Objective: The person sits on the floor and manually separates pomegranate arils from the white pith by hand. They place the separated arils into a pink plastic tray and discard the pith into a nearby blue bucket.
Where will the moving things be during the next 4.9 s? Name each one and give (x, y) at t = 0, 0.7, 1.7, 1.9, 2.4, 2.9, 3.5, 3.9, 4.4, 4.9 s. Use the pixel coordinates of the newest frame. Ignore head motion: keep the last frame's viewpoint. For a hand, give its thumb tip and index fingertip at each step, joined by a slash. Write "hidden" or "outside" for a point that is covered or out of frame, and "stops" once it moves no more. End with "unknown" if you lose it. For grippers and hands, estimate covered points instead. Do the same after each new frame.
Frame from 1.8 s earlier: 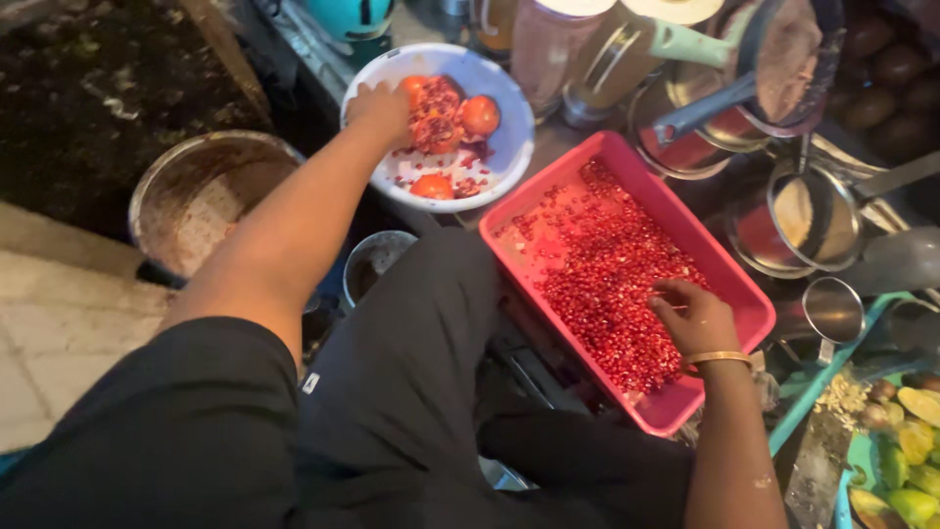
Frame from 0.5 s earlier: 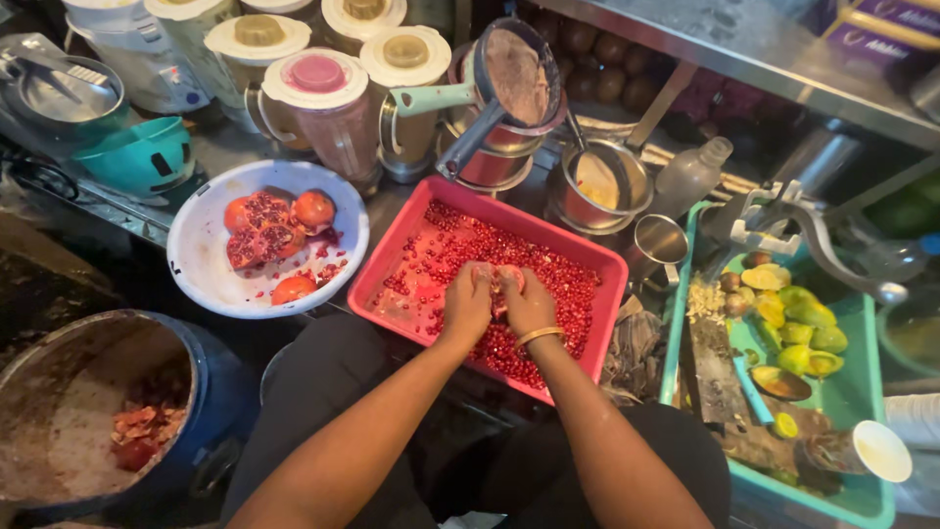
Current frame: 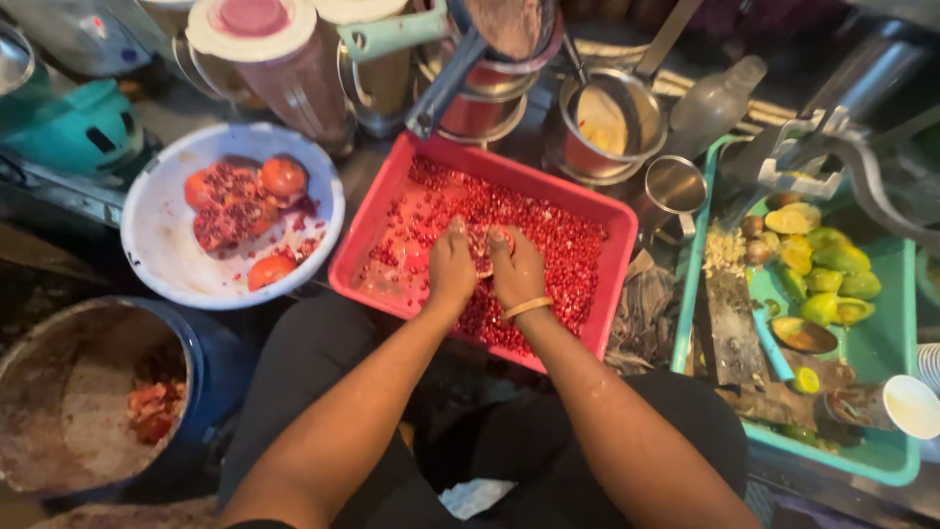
pomegranate chunk with pale pith: (482, 256) (476, 243) (476, 244) (485, 237) (493, 242) (496, 239) (486, 237) (486, 242) (479, 255) (488, 248)
left hand: (459, 221)/(470, 242) (472, 224)/(467, 212) (459, 218)/(469, 217) (477, 237)/(471, 219) (487, 247)/(484, 235) (489, 250)/(496, 219) (477, 248)/(482, 221) (480, 245)/(483, 228) (478, 229)/(491, 239) (480, 241)/(471, 200)
right hand: (496, 230)/(490, 241) (498, 224)/(488, 230) (503, 228)/(492, 231) (508, 229)/(509, 223) (496, 233)/(500, 233) (501, 234)/(497, 224) (487, 239)/(477, 229) (489, 238)/(498, 239) (489, 241)/(486, 224) (501, 234)/(499, 220)

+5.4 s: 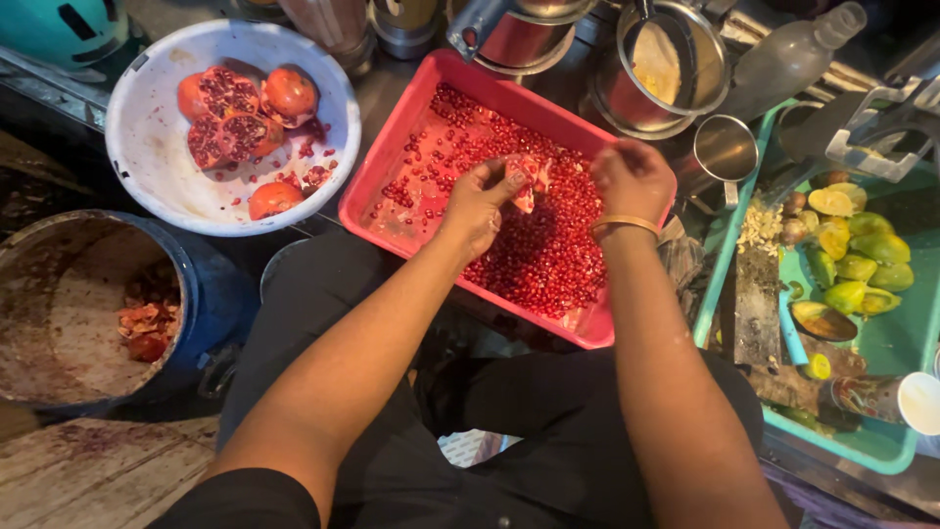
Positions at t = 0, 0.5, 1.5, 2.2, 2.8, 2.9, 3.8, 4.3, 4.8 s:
left hand: (519, 177)/(521, 161) (514, 175)/(518, 161) (517, 169)/(522, 165) (525, 173)/(528, 167) (511, 170)/(524, 168) (514, 169)/(529, 170) (518, 181)/(520, 178) (524, 175)/(530, 183) (522, 168)/(529, 174)
right hand: (603, 149)/(613, 138) (534, 182)/(539, 162) (552, 173)/(543, 167) (551, 178)/(546, 163) (551, 177)/(545, 161) (554, 175)/(549, 158) (521, 194)/(531, 183) (530, 193)/(535, 180) (535, 193)/(532, 175)

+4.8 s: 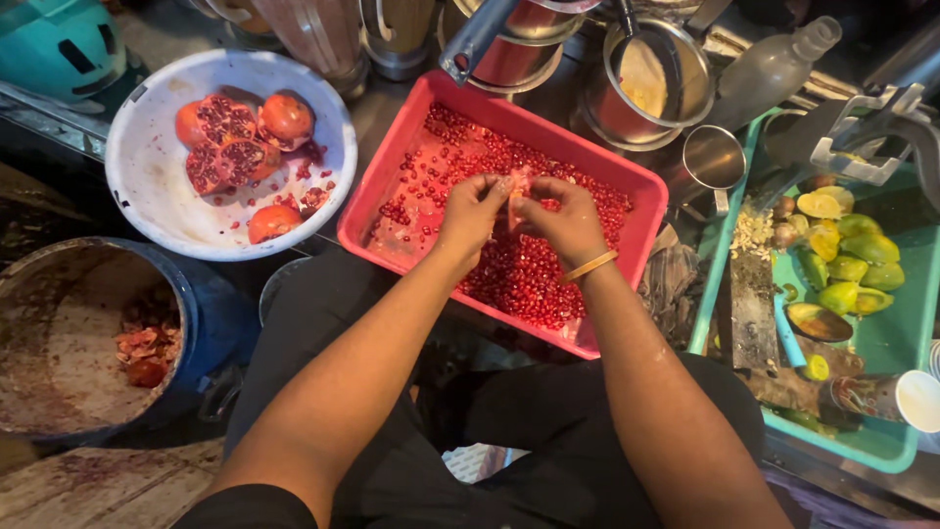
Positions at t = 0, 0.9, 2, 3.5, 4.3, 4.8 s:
pomegranate chunk with pale pith: (515, 193) (505, 182) (504, 176) (514, 176) (75, 258) hidden
pomegranate wedge with rind: hidden hidden hidden hidden (529, 224) (538, 203)
left hand: (508, 180)/(516, 186) (501, 181)/(504, 184) (494, 177)/(496, 173) (504, 177)/(510, 167) (77, 248)/(82, 238) (498, 202)/(495, 178)
right hand: (522, 205)/(519, 187) (513, 207)/(515, 179) (525, 201)/(525, 180) (557, 179)/(556, 183) (545, 228)/(524, 202) (548, 193)/(537, 194)

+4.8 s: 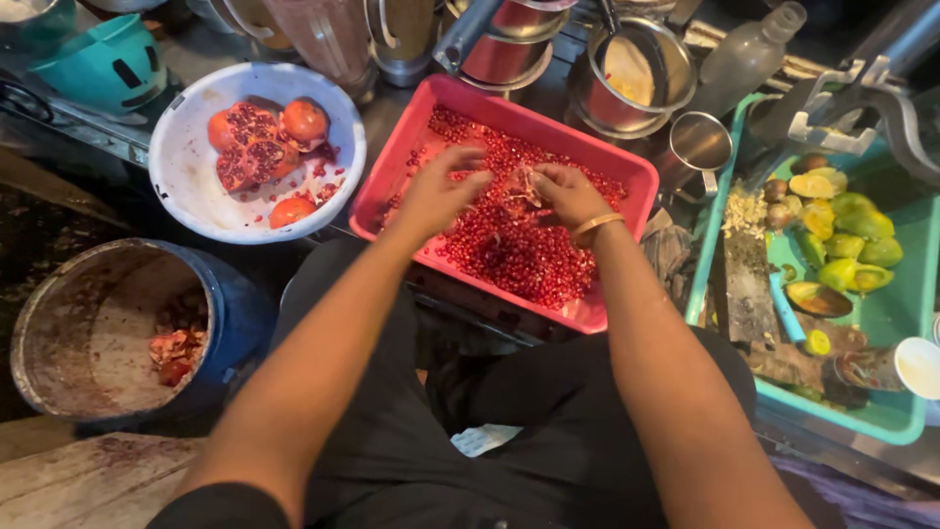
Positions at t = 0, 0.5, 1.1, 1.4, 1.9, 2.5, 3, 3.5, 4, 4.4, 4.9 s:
pomegranate wedge with rind: (524, 188) (499, 178) (501, 184) (502, 185) (494, 169) (507, 164) (509, 168) (513, 169) (512, 169) (518, 166) (528, 157)
left hand: (482, 180)/(481, 160) (491, 158)/(497, 171) (474, 155)/(497, 174) (477, 149)/(502, 164) (486, 141)/(485, 163) (499, 168)/(502, 156) (493, 160)/(502, 147) (496, 159)/(498, 157) (483, 155)/(494, 161) (492, 174)/(480, 170) (273, 74)/(238, 70)
right hand: (533, 178)/(524, 180) (509, 161)/(507, 165) (524, 167)/(505, 170) (521, 169)/(507, 164) (508, 161)/(504, 161) (510, 161)/(510, 155) (515, 158)/(510, 154) (524, 156)/(519, 153) (524, 154)/(518, 153) (529, 152)/(522, 149) (541, 146)/(539, 139)

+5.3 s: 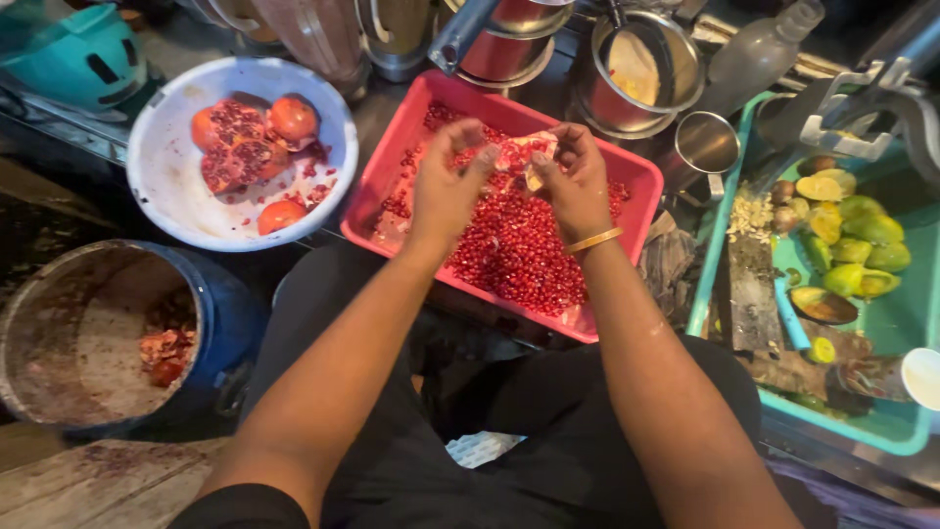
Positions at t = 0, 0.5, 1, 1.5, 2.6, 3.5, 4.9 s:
left hand: (486, 145)/(472, 122) (489, 159)/(489, 148) (495, 169)/(500, 163) (506, 176)/(510, 170) (498, 179)/(500, 173) (498, 179)/(510, 172) (495, 169)/(502, 154)
right hand: (535, 154)/(549, 134) (519, 167)/(526, 147) (501, 173)/(510, 146) (510, 170)/(517, 147) (513, 171)/(530, 158) (527, 168)/(528, 163) (512, 181)/(517, 149)

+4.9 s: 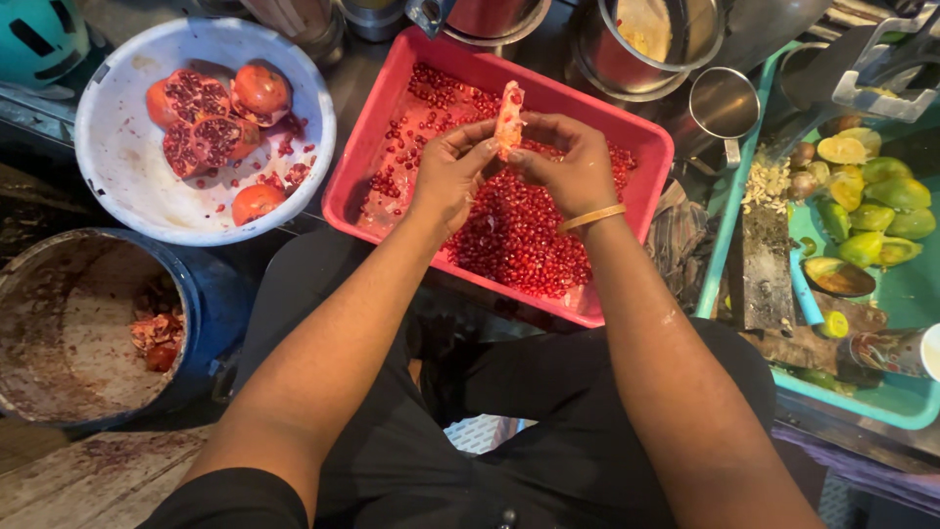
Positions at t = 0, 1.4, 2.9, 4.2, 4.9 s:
split pomegranate section with exposed arils: (206, 145) (206, 145) (196, 128) (335, 114) (495, 198)
left hand: (494, 142)/(501, 124) (493, 148)/(497, 130) (166, 182)/(132, 161) (363, 153)/(326, 110) (527, 220)/(500, 185)
right hand: (514, 157)/(518, 119) (527, 155)/(519, 120) (593, 197)/(592, 186) (531, 188)/(543, 187) unknown

